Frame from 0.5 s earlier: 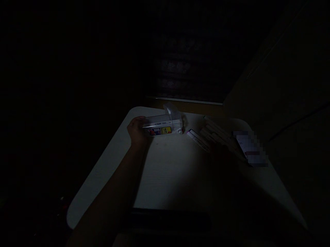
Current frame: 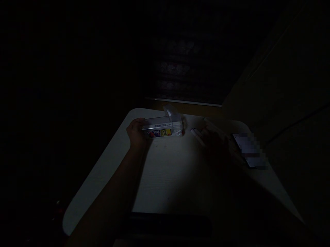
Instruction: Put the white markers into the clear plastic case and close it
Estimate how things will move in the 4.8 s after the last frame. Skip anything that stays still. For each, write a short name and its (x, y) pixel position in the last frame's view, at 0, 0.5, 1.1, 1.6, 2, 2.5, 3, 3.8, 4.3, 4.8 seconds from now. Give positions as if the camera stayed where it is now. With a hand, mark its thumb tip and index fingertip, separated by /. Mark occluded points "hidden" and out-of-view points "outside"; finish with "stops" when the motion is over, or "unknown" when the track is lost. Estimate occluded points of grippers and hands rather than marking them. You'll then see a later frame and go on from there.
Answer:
white marker: hidden hidden hidden (166, 129) (169, 131) (168, 131) (170, 132) (180, 132) (205, 140) (199, 140)
right hand: (204, 147)/(200, 134) (206, 146)/(201, 134) (194, 140)/(188, 130) (181, 146)/(179, 138) (181, 135)/(179, 132) (183, 136)/(180, 135) (179, 136)/(181, 134) (189, 138)/(187, 133) (219, 155)/(213, 146) (202, 148)/(199, 142)

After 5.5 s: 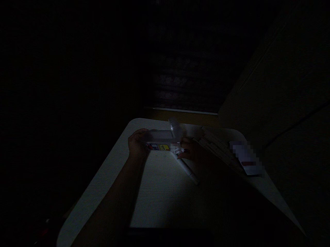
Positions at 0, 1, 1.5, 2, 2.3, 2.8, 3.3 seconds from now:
clear plastic case with hinged lid: (162, 140) (163, 139) (162, 138) (162, 139) (162, 139) (157, 133) (155, 131)
white marker: (186, 168) (146, 208) (191, 163) (197, 164) (201, 164) (208, 165) (208, 165)
small bunch of white markers: (168, 144) (176, 142) (175, 140) (175, 142) (172, 137) (199, 140) (181, 167)
left hand: (143, 135)/(147, 131) (144, 134)/(147, 131) (142, 135)/(145, 131) (143, 135)/(145, 131) (142, 136)/(144, 131) (136, 133)/(137, 132) (130, 130)/(135, 132)
right hand: (176, 156)/(174, 148) (136, 228)/(142, 201) (192, 169)/(186, 168) (194, 153)/(190, 141) (185, 140)/(183, 138) (208, 148)/(210, 143) (198, 168)/(195, 157)

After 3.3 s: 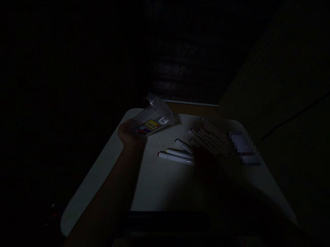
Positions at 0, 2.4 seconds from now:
left hand: (126, 120)/(131, 122) (134, 124)/(138, 121)
right hand: (196, 157)/(193, 147) (170, 137)/(179, 115)

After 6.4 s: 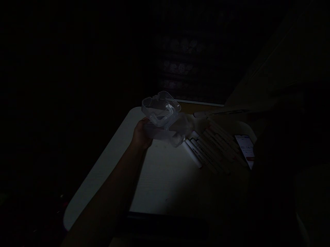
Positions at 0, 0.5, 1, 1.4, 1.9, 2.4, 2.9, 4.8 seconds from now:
clear plastic case with hinged lid: (164, 128) (160, 121) (162, 123) (164, 124) (164, 123) (164, 123) (164, 123) (167, 124)
white marker with blue end: hidden (213, 113) (190, 121) (187, 122) (170, 125) stops
white marker with pink end: hidden hidden hidden hidden (206, 143) (206, 143) (216, 123) (170, 128)

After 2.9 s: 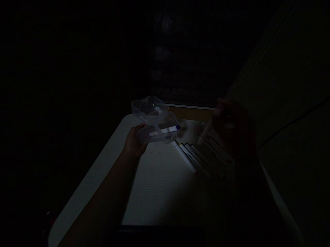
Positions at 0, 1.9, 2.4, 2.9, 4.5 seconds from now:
white marker with pink end: (208, 128) (164, 134) (165, 133) (165, 134) hidden
white marker with purple end: hidden (207, 158) (208, 152) (209, 147) (180, 132)
right hand: (214, 115)/(214, 103) (195, 129)/(196, 123) unknown

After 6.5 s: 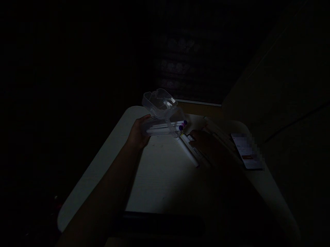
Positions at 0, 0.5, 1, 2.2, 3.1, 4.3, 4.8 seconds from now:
white marker with dark end: (200, 148) (212, 128) (216, 118) (165, 132) stops
white marker: (195, 149) (195, 149) (195, 149) (195, 149) (195, 149) hidden (203, 141)
right hand: (188, 138)/(189, 134) (213, 116)/(212, 110) (232, 109)/(235, 99) (195, 133)/(189, 130) (186, 133)/(180, 128) unknown

